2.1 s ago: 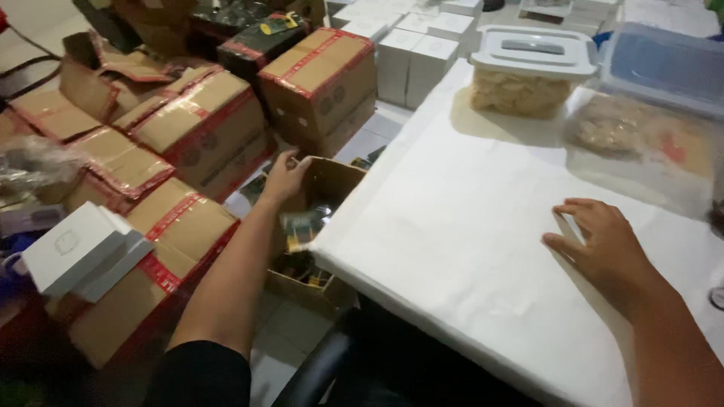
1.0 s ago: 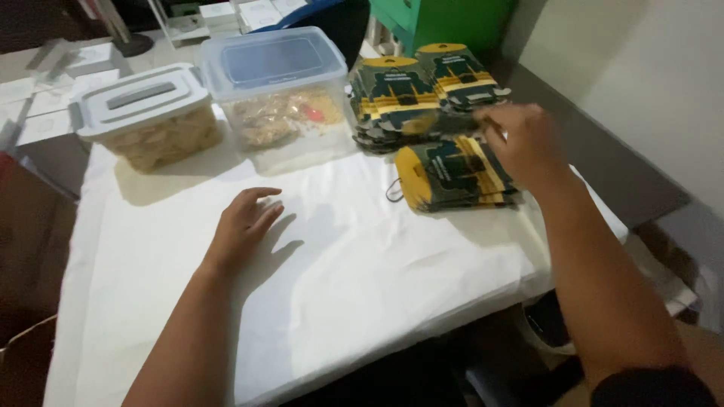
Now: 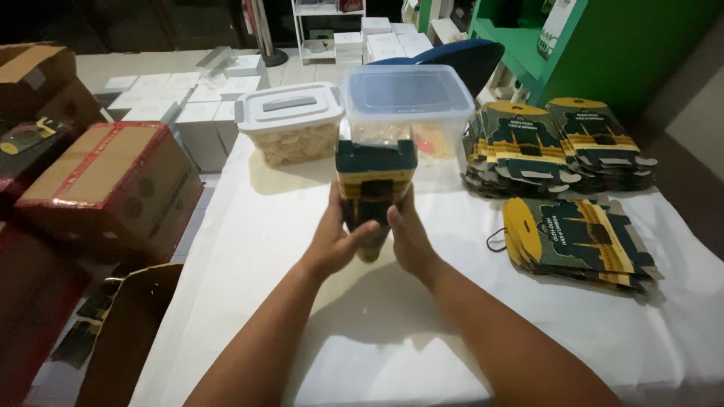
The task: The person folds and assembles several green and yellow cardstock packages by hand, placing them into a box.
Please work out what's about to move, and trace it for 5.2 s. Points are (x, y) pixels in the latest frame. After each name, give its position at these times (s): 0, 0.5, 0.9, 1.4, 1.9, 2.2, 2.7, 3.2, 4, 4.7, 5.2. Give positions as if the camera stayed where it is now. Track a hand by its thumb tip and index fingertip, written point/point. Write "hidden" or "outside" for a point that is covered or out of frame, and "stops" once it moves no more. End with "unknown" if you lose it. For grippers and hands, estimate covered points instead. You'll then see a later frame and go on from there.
green and yellow cardstock package: (374, 192) (367, 190) (375, 192) (373, 205) (372, 209) (371, 217) (371, 212) (367, 206) (376, 193) (382, 193) (371, 193)
left hand: (380, 224)/(357, 169) (389, 233)/(357, 171) (389, 229)/(356, 172) (371, 213)/(359, 184) (357, 201)/(359, 186) (351, 192)/(362, 176) (383, 237)/(367, 193) (376, 232)/(366, 206) (352, 203)/(346, 172) (382, 226)/(378, 195) (375, 219)/(373, 202)
right hand: (389, 207)/(388, 168) (370, 220)/(367, 170) (377, 204)/(380, 171) (382, 206)/(384, 181) (400, 197)/(390, 184) (396, 216)/(391, 186) (384, 218)/(385, 199) (374, 223)/(377, 208) (399, 195)/(405, 175) (379, 227)/(384, 203) (382, 210)/(385, 206)

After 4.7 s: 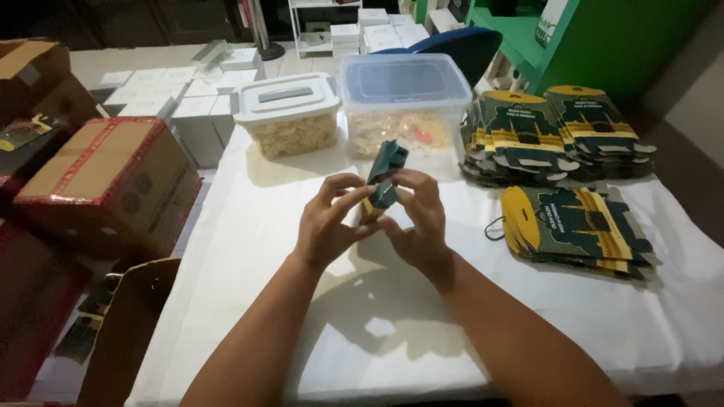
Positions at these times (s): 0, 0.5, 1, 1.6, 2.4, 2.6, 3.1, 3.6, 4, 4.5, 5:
green and yellow cardstock package: (379, 184) (368, 185) (356, 193) (354, 192) (369, 177) (364, 174) (379, 189) (374, 191) (378, 191) (373, 188) (364, 193)
left hand: (380, 218)/(375, 186) (373, 210)/(370, 193) (339, 242)/(358, 164) (369, 223)/(331, 165) (362, 203)/(352, 173) (360, 195)/(345, 158) (363, 204)/(368, 174) (377, 217)/(349, 196) (369, 212)/(351, 202) (366, 208)/(351, 187) (369, 204)/(371, 183)
right hand: (376, 218)/(381, 194) (379, 201)/(382, 197) (364, 220)/(366, 213) (357, 221)/(356, 206) (361, 225)/(354, 191) (370, 224)/(365, 192) (380, 196)/(390, 189) (378, 191)/(382, 192) (378, 196)/(388, 202) (398, 185)/(383, 171) (385, 198)/(376, 177)

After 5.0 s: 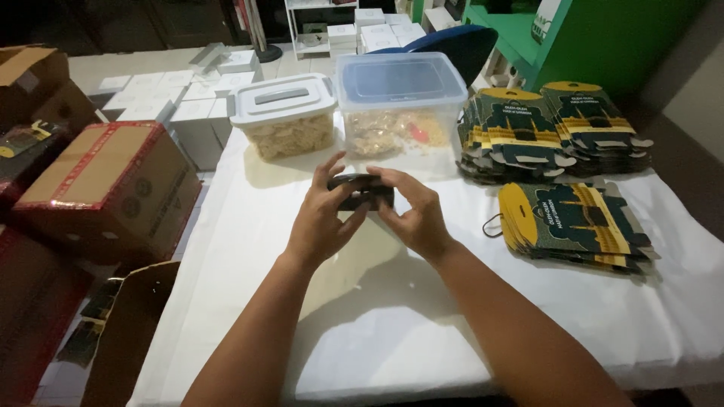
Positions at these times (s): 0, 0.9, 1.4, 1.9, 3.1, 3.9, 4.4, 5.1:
green and yellow cardstock package: (360, 192) (351, 186) (365, 171) (361, 174) (378, 201) (371, 199) (370, 188) (351, 175)
left hand: (366, 204)/(367, 182) (358, 193)/(352, 189) (344, 183)/(337, 172) (336, 179)/(326, 176) (381, 242)/(368, 194) (373, 234)/(354, 196) (380, 234)/(359, 173) (331, 180)/(300, 159)
right hand: (381, 197)/(372, 176) (368, 203)/(366, 178) (387, 182)/(391, 159) (378, 189)/(400, 157) (389, 205)/(378, 172) (382, 196)/(378, 170) (360, 212)/(387, 160) (367, 196)/(417, 138)

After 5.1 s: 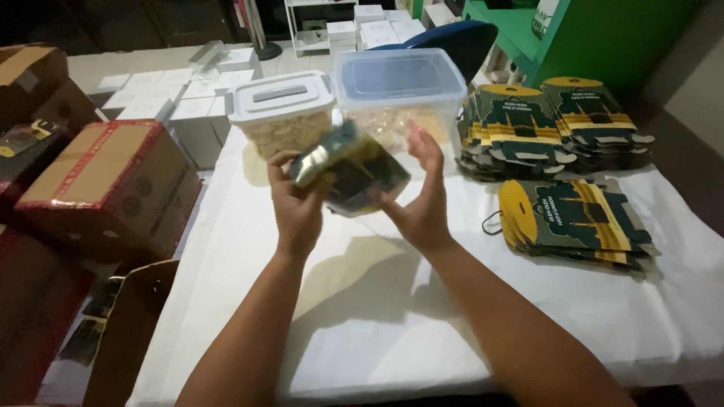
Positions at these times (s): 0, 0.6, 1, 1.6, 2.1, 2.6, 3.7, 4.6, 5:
green and yellow cardstock package: (351, 172) (374, 175) (356, 194) (354, 197) (361, 197) (356, 193) (353, 190) stops
left hand: (330, 177)/(299, 157) (345, 180)/(300, 149) (379, 213)/(313, 146) (371, 210)/(334, 156) (373, 216)/(339, 159) (341, 182)/(324, 153) (331, 177)/(315, 198) (343, 193)/(339, 191) (342, 204)/(320, 168)
right hand: (367, 193)/(417, 134) (389, 176)/(420, 137) (400, 190)/(379, 165) (379, 193)/(377, 192) (382, 210)/(365, 177) (381, 187)/(372, 177) (375, 191)/(376, 183) (373, 188)/(381, 175) (387, 182)/(393, 167)

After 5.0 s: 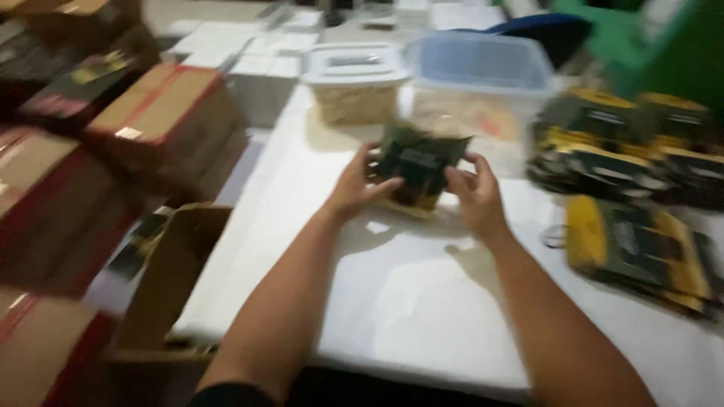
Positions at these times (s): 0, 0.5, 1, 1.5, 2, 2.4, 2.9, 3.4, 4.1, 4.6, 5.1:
green and yellow cardstock package: (416, 170) (174, 169) hidden hidden hidden hidden hidden hidden hidden hidden hidden
green and yellow cardstock package: (633, 245) (633, 245) (633, 245) (633, 245) (636, 242) (636, 183) (408, 153) (433, 159) (429, 169) (438, 174) (430, 183)
left hand: (401, 184)/(384, 144) (157, 183)/(133, 168) (179, 176)/(168, 169) (425, 183)/(411, 156) (424, 200)/(423, 183) (412, 177)/(428, 180) (375, 145)/(381, 128) (414, 174)/(410, 146) (445, 206)/(412, 146) (436, 195)/(407, 131) (412, 173)/(417, 156)
right hand: (450, 172)/(458, 157) (403, 213)/(402, 206) (408, 214)/(407, 205) (524, 233)/(531, 209) (660, 281)/(649, 262) (657, 201)/(645, 174) (482, 155)/(482, 119) (477, 162)/(469, 140) (461, 179)/(473, 135) (440, 180)/(447, 152) (469, 182)/(457, 157)

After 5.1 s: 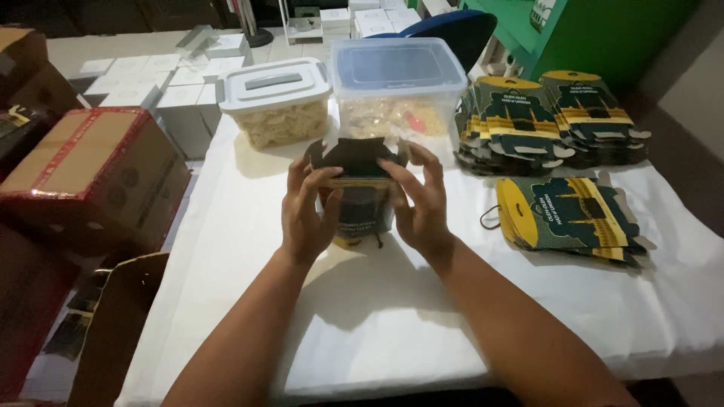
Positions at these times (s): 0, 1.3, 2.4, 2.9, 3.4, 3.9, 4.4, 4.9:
green and yellow cardstock package: (359, 194) (354, 187) (382, 176) (369, 178) (359, 169) (358, 169) (360, 175) (378, 187)
left hand: (342, 187)/(341, 171) (355, 205)/(352, 189) (369, 211)/(362, 173) (377, 216)/(369, 174) (366, 209)/(356, 187) (361, 202)/(338, 184) (348, 190)/(333, 168) (360, 205)/(362, 175)
right hand: (396, 187)/(381, 164) (361, 214)/(367, 189) (392, 178)/(392, 172) (364, 210)/(372, 198) (365, 201)/(361, 194) (349, 247)/(346, 192) (396, 190)/(393, 164) (370, 197)/(381, 197)

